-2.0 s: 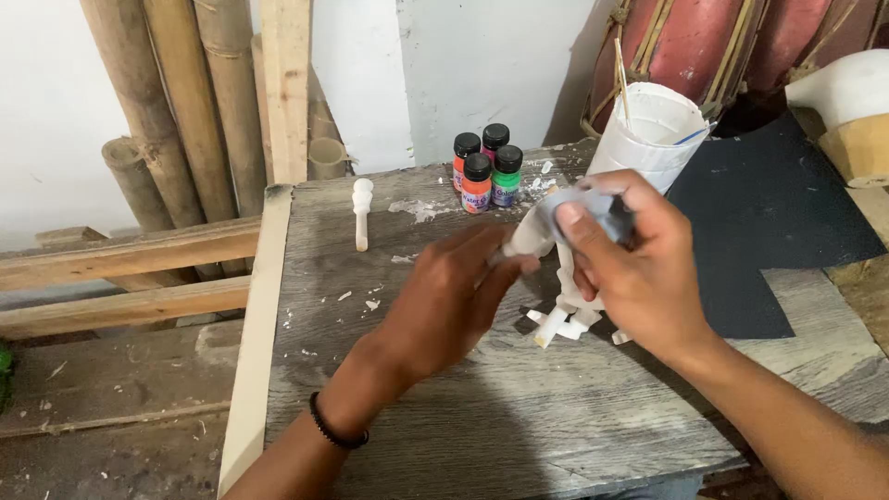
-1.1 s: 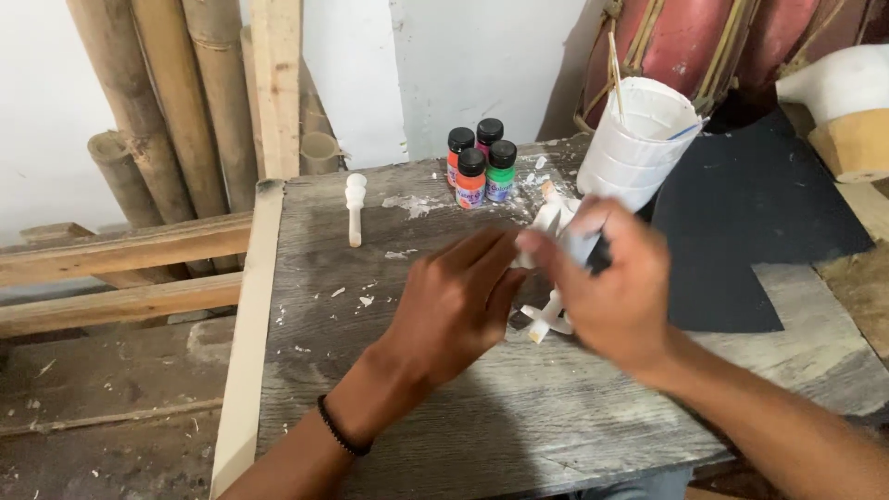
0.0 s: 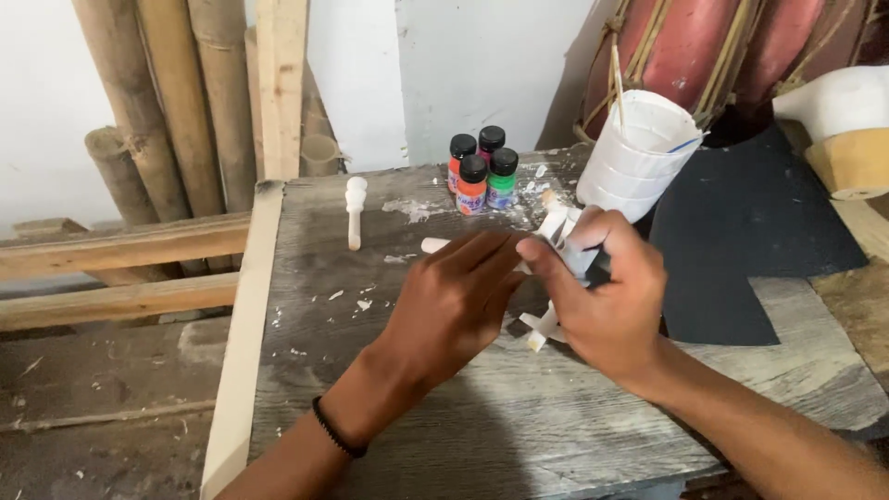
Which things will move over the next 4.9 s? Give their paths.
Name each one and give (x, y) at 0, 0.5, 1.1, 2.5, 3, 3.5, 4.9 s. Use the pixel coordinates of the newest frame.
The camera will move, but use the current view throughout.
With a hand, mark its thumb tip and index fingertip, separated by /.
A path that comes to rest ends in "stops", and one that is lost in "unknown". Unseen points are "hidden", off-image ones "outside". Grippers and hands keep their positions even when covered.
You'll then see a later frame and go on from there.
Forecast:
folded gray sandpaper: (579, 256) (591, 203) (583, 204) (590, 247) (594, 245) (594, 239) (603, 265)
left hand: (515, 266)/(524, 264) (523, 262)/(517, 244) (502, 253)/(510, 252) (536, 277)/(510, 296) (539, 282)/(511, 302) (528, 275)/(511, 294) (534, 280)/(524, 279)
right hand: (528, 248)/(579, 258) (547, 192)/(588, 218) (541, 189)/(588, 206) (536, 238)/(576, 250) (543, 234)/(591, 249) (543, 232)/(587, 244) (550, 246)/(594, 253)

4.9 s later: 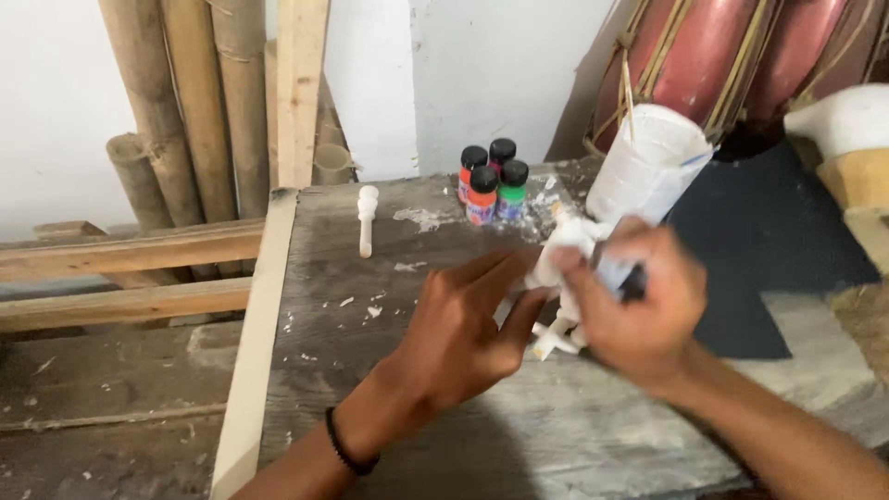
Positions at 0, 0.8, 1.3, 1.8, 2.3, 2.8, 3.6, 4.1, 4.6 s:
folded gray sandpaper: (615, 275) (593, 285) (603, 301) (629, 233) (636, 247) (615, 234) (603, 225) (593, 224) (588, 252)
left hand: (547, 289)/(537, 287) (528, 277)/(528, 288) (540, 293)/(544, 285) (553, 284)/(558, 259) (558, 289)/(560, 260) (550, 276)/(547, 273) (535, 272)/(537, 264) (539, 284)/(540, 278) (533, 278)/(527, 278)
right hand: (563, 255)/(606, 263) (541, 276)/(590, 273) (552, 286)/(586, 293) (590, 214)/(627, 233) (587, 227)/(636, 241) (566, 216)/(611, 237) (561, 215)/(605, 230) (556, 206)/(579, 228) (542, 235)/(582, 253)

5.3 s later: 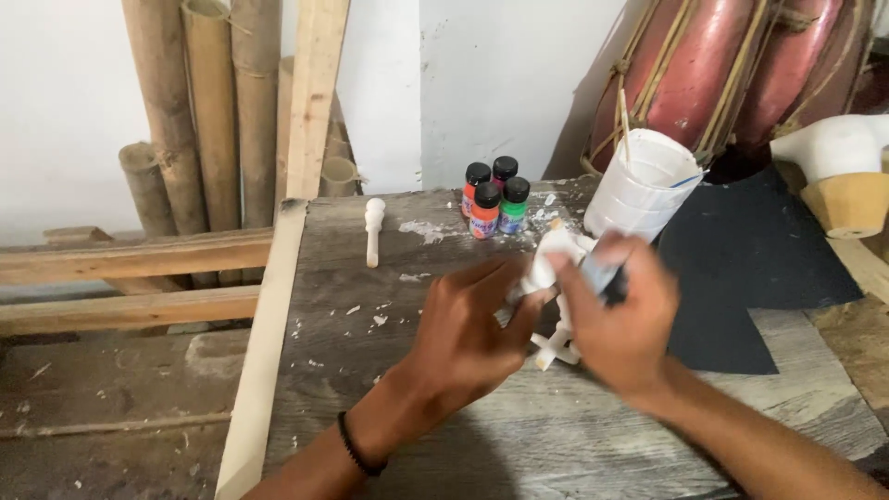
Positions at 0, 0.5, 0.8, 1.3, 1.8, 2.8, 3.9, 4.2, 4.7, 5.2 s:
white carved wooden puppet arm: (540, 272) (548, 271) (553, 279) (560, 285) (563, 279) (522, 240) (547, 269) (557, 271) (556, 273) (546, 288)
folded gray sandpaper: (600, 274) (610, 257) (615, 261) (623, 263) (632, 249) (577, 264) (606, 273) (628, 254) (615, 262) (595, 291)
left hand: (548, 291)/(544, 291) (544, 293)/(546, 290) (551, 294)/(554, 289) (546, 300)/(557, 285) (549, 294)/(560, 278) (526, 263)/(521, 217) (560, 297)/(558, 280) (570, 294)/(545, 314) (556, 296)/(548, 303) (547, 309)/(555, 258)
right hand: (550, 256)/(590, 266) (566, 236)/(605, 248) (571, 240)/(612, 257) (578, 240)/(615, 259) (594, 229)/(618, 249) (558, 249)/(551, 200) (562, 262)/(578, 250) (585, 232)/(600, 232) (574, 242)/(582, 246) (566, 273)/(563, 274)

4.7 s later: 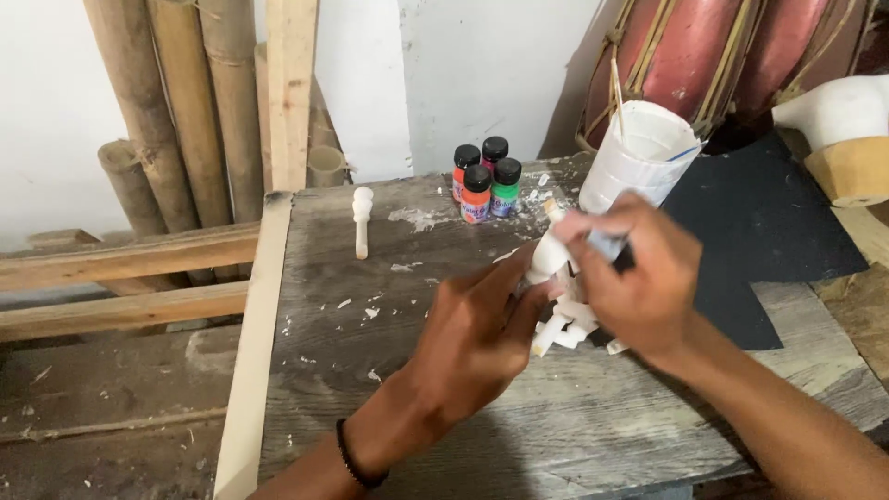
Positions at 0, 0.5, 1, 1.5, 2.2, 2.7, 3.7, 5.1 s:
white carved wooden puppet arm: (545, 261) (536, 277) (534, 270) (534, 270) (550, 267) (551, 275) (535, 235) (538, 253)
folded gray sandpaper: (607, 246) (586, 279) (585, 278) (581, 276) (611, 241) (604, 263) (571, 259) (529, 309)
left hand: (546, 285)/(538, 293) (537, 299)/(543, 245) (528, 290)/(545, 259) (533, 284)/(551, 258) (543, 292)/(553, 252) (546, 295)/(551, 264) (527, 253)/(529, 215) (508, 262)/(530, 239)
right hand: (564, 227)/(572, 231) (556, 260)/(553, 262) (552, 260)/(552, 255) (538, 264)/(548, 257) (577, 217)/(582, 223) (562, 244)/(582, 258) (535, 261)/(543, 240) (504, 317)/(503, 303)

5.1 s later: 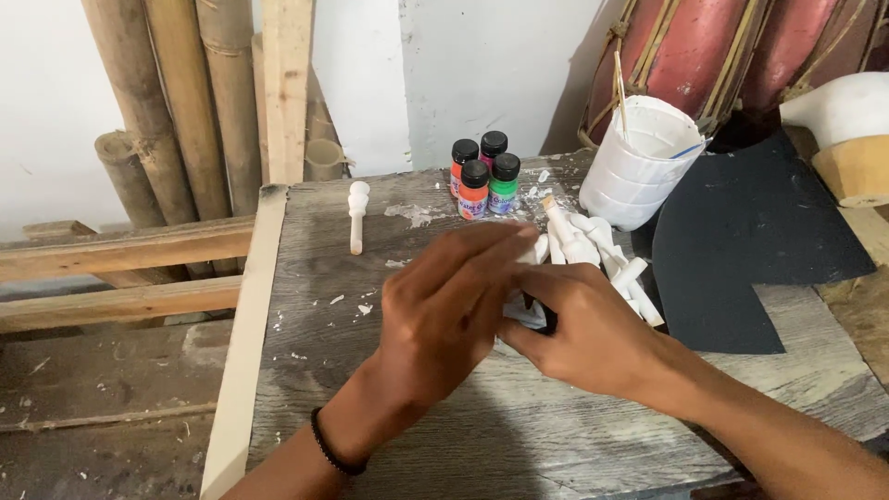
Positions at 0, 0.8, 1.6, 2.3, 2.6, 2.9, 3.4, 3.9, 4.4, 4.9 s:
white carved wooden puppet arm: (535, 254) (490, 259) (528, 313) (533, 333) (537, 327) (536, 327) (502, 299) (488, 293) (489, 295) (506, 303)
folded gray sandpaper: (525, 311) (549, 306) (585, 261) (570, 280) (584, 268) (597, 255) (588, 269) (578, 282) (583, 287) (609, 241)
left hand: (503, 264)/(525, 240) (475, 223)/(477, 186) (521, 261)/(548, 264) (528, 259)/(524, 296) (527, 256)/(542, 299) (523, 262)/(547, 265) (517, 255)/(544, 262) (507, 265)/(524, 278) (505, 264)/(519, 276) (519, 250)/(540, 246)
right hand: (499, 319)/(499, 305) (499, 299)/(513, 320) (538, 254)/(581, 248) (539, 274)/(556, 257) (541, 255)/(567, 254) (555, 236)/(595, 254) (548, 245)/(575, 256) (542, 267)/(551, 264) (558, 264)/(565, 268) (555, 246)/(568, 207)

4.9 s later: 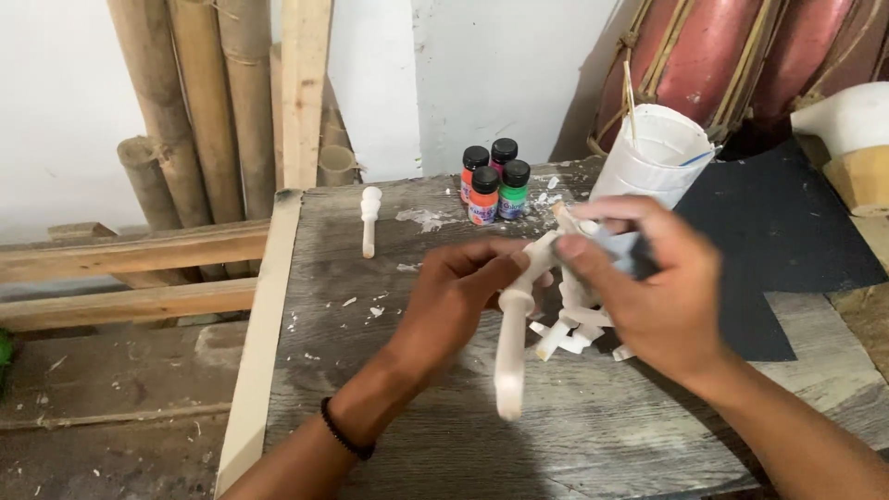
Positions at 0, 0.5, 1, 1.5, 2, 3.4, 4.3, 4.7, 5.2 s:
white carved wooden puppet arm: (515, 307) (563, 320) (567, 324) (564, 327) (561, 323) (545, 325) (513, 300) (513, 295) (502, 283)
folded gray sandpaper: (617, 247) (635, 246) (600, 280) (629, 258) (623, 265) (628, 277) (588, 280) (604, 261) (594, 235)
left hand: (528, 255)/(548, 252) (553, 280)/(581, 253) (564, 297)/(572, 243) (559, 293)/(564, 242) (553, 288)/(562, 237) (544, 278)/(579, 272) (514, 264)/(553, 281) (515, 261)/(540, 296) (506, 245)/(535, 239)
right hand: (564, 251)/(576, 214) (586, 233)/(616, 217) (592, 250)/(585, 252) (631, 230)/(616, 233) (620, 237)/(614, 241) (621, 258)/(594, 236) (571, 255)/(562, 250) (593, 236)/(576, 233) (565, 235)/(570, 197)

